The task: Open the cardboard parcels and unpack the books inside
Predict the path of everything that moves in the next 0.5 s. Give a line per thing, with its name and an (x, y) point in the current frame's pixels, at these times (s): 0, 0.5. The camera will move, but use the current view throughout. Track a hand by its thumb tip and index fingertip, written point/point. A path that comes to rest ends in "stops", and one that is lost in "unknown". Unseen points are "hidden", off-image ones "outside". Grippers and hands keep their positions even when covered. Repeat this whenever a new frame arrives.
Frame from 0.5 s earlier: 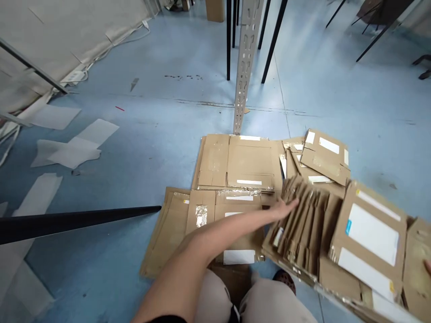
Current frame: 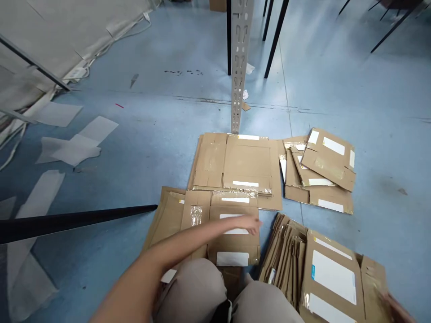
stack of small flattened boxes with blue-marked label: (332, 261) (322, 266)

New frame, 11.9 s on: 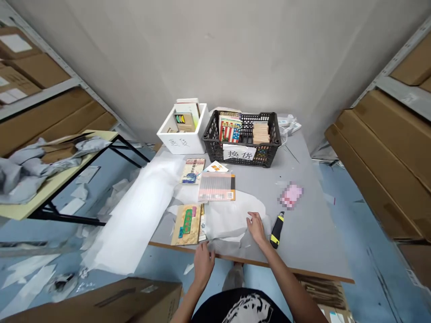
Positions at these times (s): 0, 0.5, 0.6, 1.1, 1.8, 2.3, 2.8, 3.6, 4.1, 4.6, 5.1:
white foam wrapping sheet: (217, 188) (216, 188) (215, 187) (215, 186) (204, 169) (150, 147) (132, 193) (139, 209) (139, 212) (138, 209) (132, 211)
left hand: (211, 249)/(210, 242) (203, 197)/(196, 195) (204, 196)/(199, 194) (205, 191)/(206, 191) (194, 148)/(193, 150) (136, 125)/(139, 123) (103, 214)/(109, 210) (122, 227)/(123, 224) (129, 229)/(126, 219) (152, 219)/(147, 212) (151, 210)/(151, 200)
right hand: (249, 219)/(246, 214) (243, 210)/(241, 205) (238, 205)/(237, 200) (223, 197)/(226, 192) (220, 161)/(222, 164) (177, 158)/(178, 158) (150, 165)/(142, 171) (158, 189)/(161, 189) (168, 188)/(167, 186) (153, 189)/(154, 188) (165, 178)/(165, 169)

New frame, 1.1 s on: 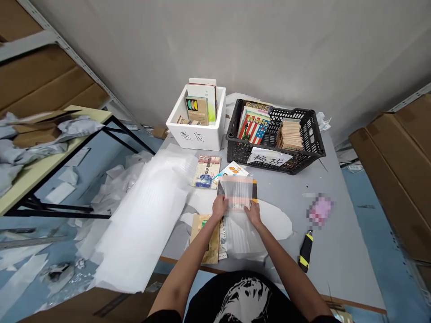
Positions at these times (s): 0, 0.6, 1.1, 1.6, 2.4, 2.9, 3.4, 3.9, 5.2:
white foam wrapping sheet: (236, 193) (237, 182) (186, 163) (144, 205) (147, 215) (148, 220) (145, 216) (139, 219) (145, 215)
thin white foam sheet: (203, 195) hidden hidden hidden hidden hidden hidden hidden (193, 185)
left hand: (225, 199)/(227, 199) (224, 152)/(223, 155) (165, 126)/(165, 121) (106, 232)/(112, 222) (127, 236)/(127, 230) (137, 239)/(132, 227) (163, 227)/(155, 218) (161, 217)/(160, 204) (199, 187)/(203, 189)
right hand: (246, 206)/(248, 200) (261, 175)/(259, 177) (225, 182)/(219, 175) (165, 170)/(155, 176) (170, 192)/(173, 193) (181, 191)/(179, 189) (164, 193)/(164, 191) (177, 179)/(177, 168) (204, 183)/(202, 180)

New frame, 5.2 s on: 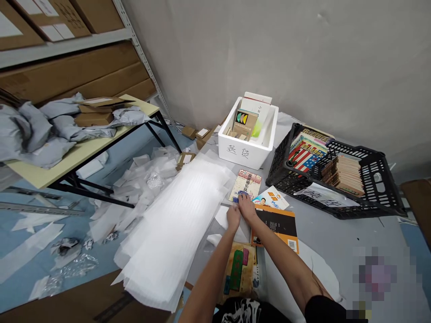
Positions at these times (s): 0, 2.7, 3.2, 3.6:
thin white foam sheet: (232, 204) (178, 229) (181, 224) (181, 224)
left hand: (237, 207)/(240, 209) (180, 211)/(175, 199) (215, 245)/(212, 233) (230, 257)/(228, 249)

